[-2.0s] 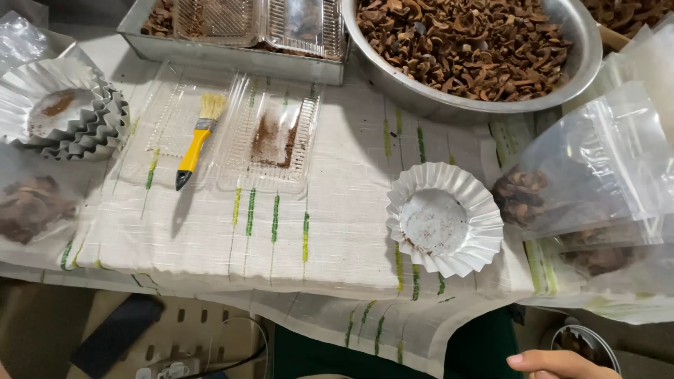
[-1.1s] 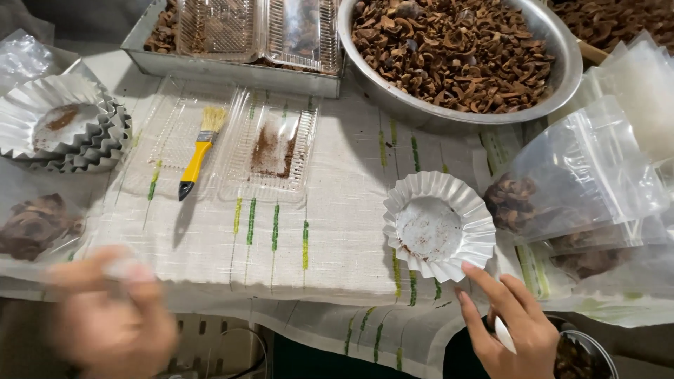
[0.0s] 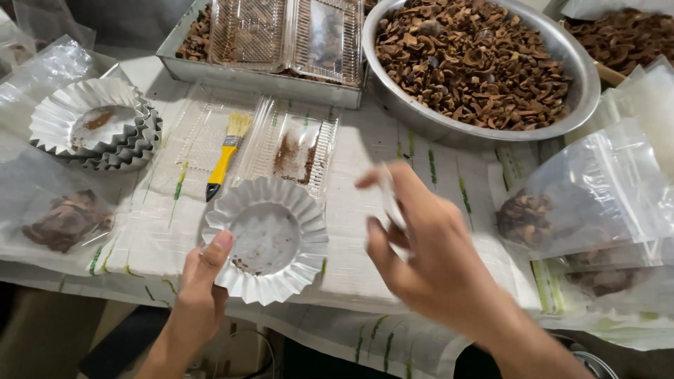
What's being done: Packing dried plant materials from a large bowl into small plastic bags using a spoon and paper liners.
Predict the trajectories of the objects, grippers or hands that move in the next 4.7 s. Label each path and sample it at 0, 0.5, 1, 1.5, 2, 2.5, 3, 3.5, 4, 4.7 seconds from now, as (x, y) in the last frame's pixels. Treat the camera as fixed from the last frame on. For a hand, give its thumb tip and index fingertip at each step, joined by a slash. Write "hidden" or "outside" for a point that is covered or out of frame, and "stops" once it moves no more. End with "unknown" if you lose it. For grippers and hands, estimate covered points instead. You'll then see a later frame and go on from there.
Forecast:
silver fluted liner cup: (264, 240) (263, 236) (199, 256) (191, 244) (231, 130) (291, 79) (310, 95) (312, 88) (323, 103) (318, 99)
yellow-handled paintbrush: (226, 155) (226, 155) (216, 157) (204, 137) (296, 90) (337, 74) (312, 110) (353, 106) (326, 113) (351, 125)
white plastic spoon: (390, 198) (231, 135) (193, 153) (173, 118) (298, 64) (349, 59) (322, 107) (355, 105) (338, 113) (360, 111)
left hand: (225, 239)/(232, 244) (206, 231)/(212, 238) (134, 268)/(150, 243) (112, 248)/(131, 223) (179, 108)/(175, 144) (248, 45)/(271, 44) (266, 60)/(264, 93) (262, 69)/(259, 106) (278, 83)/(291, 55) (268, 86)/(276, 56)
right hand: (365, 226)/(355, 200) (258, 142)/(242, 144) (224, 188)/(207, 159) (196, 150)/(198, 140) (298, 96)/(299, 102) (348, 91)/(347, 94) (334, 124)/(313, 101) (368, 121)/(355, 113) (345, 132)/(328, 112) (365, 142)/(381, 150)

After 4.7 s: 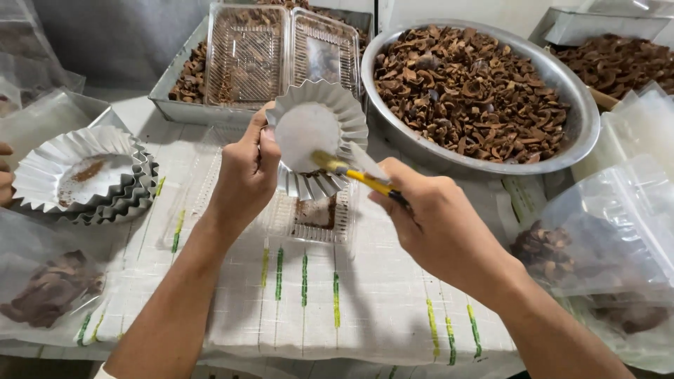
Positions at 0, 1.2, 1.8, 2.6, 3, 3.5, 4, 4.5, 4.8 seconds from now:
silver fluted liner cup: (315, 138) (324, 154) (335, 156) (333, 154) (330, 155) (327, 153) (325, 148) stops
yellow-handled paintbrush: (358, 176) (366, 166) (328, 189) (331, 204) (325, 219) (369, 157) (373, 171) (350, 189) (337, 186)
white plastic spoon: (370, 165) (376, 183) (350, 214) (327, 222) (327, 231) (361, 187) (374, 169) (376, 167) (336, 202)
left hand: (269, 139)/(275, 106) (285, 165)/(282, 126) (287, 169)/(289, 132) (291, 170)/(287, 134) (285, 166)/(281, 129) (286, 165)/(283, 133) (286, 162)/(283, 127) stops
right hand: (376, 196)/(394, 205) (405, 195)/(384, 176) (370, 220)/(345, 196) (359, 233)/(364, 237) (352, 242)/(356, 241) (387, 192)/(375, 172) (382, 188)/(379, 176) (363, 199)/(360, 189) (353, 217)/(348, 204)

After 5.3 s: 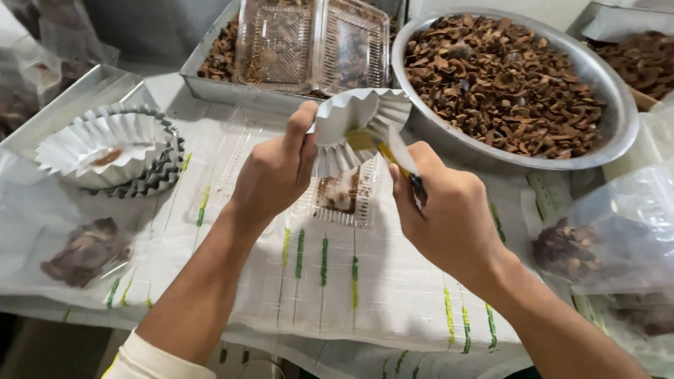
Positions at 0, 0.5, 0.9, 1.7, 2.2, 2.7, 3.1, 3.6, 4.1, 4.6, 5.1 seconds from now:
silver fluted liner cup: (357, 128) (354, 124) (349, 120) (300, 95) (301, 99) (295, 101) (336, 122) (467, 229) (500, 218) (488, 219) (495, 227)
yellow-handled paintbrush: (389, 154) (376, 146) (387, 142) (366, 205) (336, 184) (340, 190) stops
white plastic spoon: (403, 154) (436, 140) (437, 136) (364, 182) (330, 204) (437, 235) (492, 298) (567, 371) outside (551, 136) (544, 119)
left hand: (311, 141)/(314, 109) (308, 136)/(309, 108) (305, 138)/(300, 109) (246, 113)/(252, 105) (249, 113)/(247, 102) (241, 106)/(246, 106) (282, 119)/(290, 148) (448, 192)/(422, 188) (462, 179)/(460, 205) (443, 192)/(440, 215) (449, 192)/(454, 215)
right hand: (398, 174)/(396, 164) (393, 168)/(387, 150) (401, 157)/(395, 146) (401, 243)/(375, 221) (322, 250)/(344, 213) (448, 268)/(442, 257) (505, 321)/(493, 297) (605, 378)/(595, 348) outside (593, 123)/(567, 142) (564, 115)/(552, 123)

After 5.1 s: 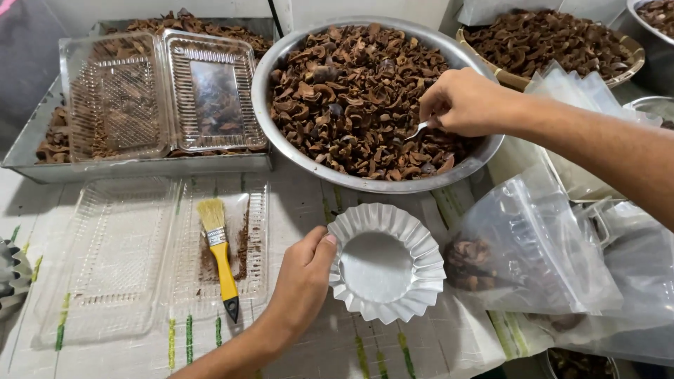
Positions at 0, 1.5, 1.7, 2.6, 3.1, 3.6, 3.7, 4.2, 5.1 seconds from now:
white plastic spoon: (420, 128) (407, 107) (408, 102) (421, 143) (384, 165) (370, 148) (369, 145) (371, 138) (396, 150)
right hand: (437, 121)/(428, 131) (417, 110)/(412, 109) (419, 108)/(412, 107) (456, 131)/(439, 149) (414, 150)/(397, 167) (383, 143)/(373, 149) (377, 143)/(370, 146) (373, 140)/(368, 142) (436, 146)/(419, 156)

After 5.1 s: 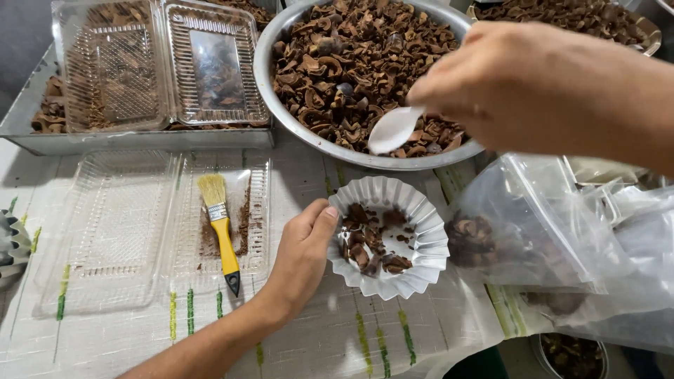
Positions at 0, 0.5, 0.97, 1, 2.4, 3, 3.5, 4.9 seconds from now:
white plastic spoon: (403, 121) (391, 129) (386, 118) (387, 117) (386, 98) (397, 118) (383, 141) (351, 110)
right hand: (445, 117)/(427, 127) (420, 118)/(400, 128) (409, 108)/(394, 113) (409, 109)/(394, 114) (417, 102)/(396, 105) (437, 108)/(433, 126) (414, 129)/(401, 143) (370, 108)/(357, 112)

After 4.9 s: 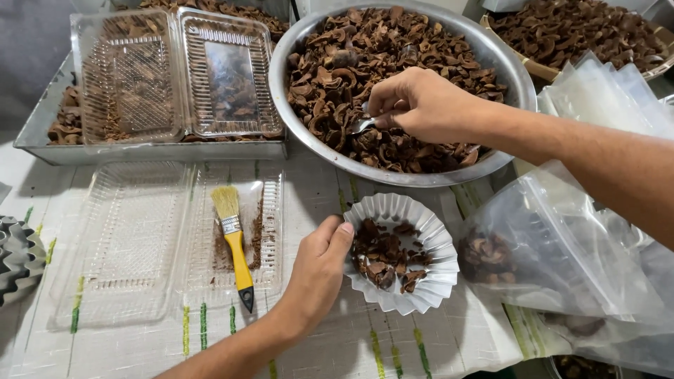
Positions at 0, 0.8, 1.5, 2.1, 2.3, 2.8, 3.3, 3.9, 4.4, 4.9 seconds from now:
white plastic spoon: (366, 123) (428, 159) (435, 153) (415, 153) (429, 152) (413, 136) (404, 133) (393, 130) (400, 127) (414, 193)
right hand: (385, 121)/(372, 125) (441, 157)/(420, 159) (458, 135)/(450, 148) (436, 143)/(422, 154) (454, 137)/(444, 150) (433, 124)/(412, 132) (418, 127)/(402, 134) (404, 129)/(392, 132) (418, 130)/(402, 129) (461, 165)/(472, 186)

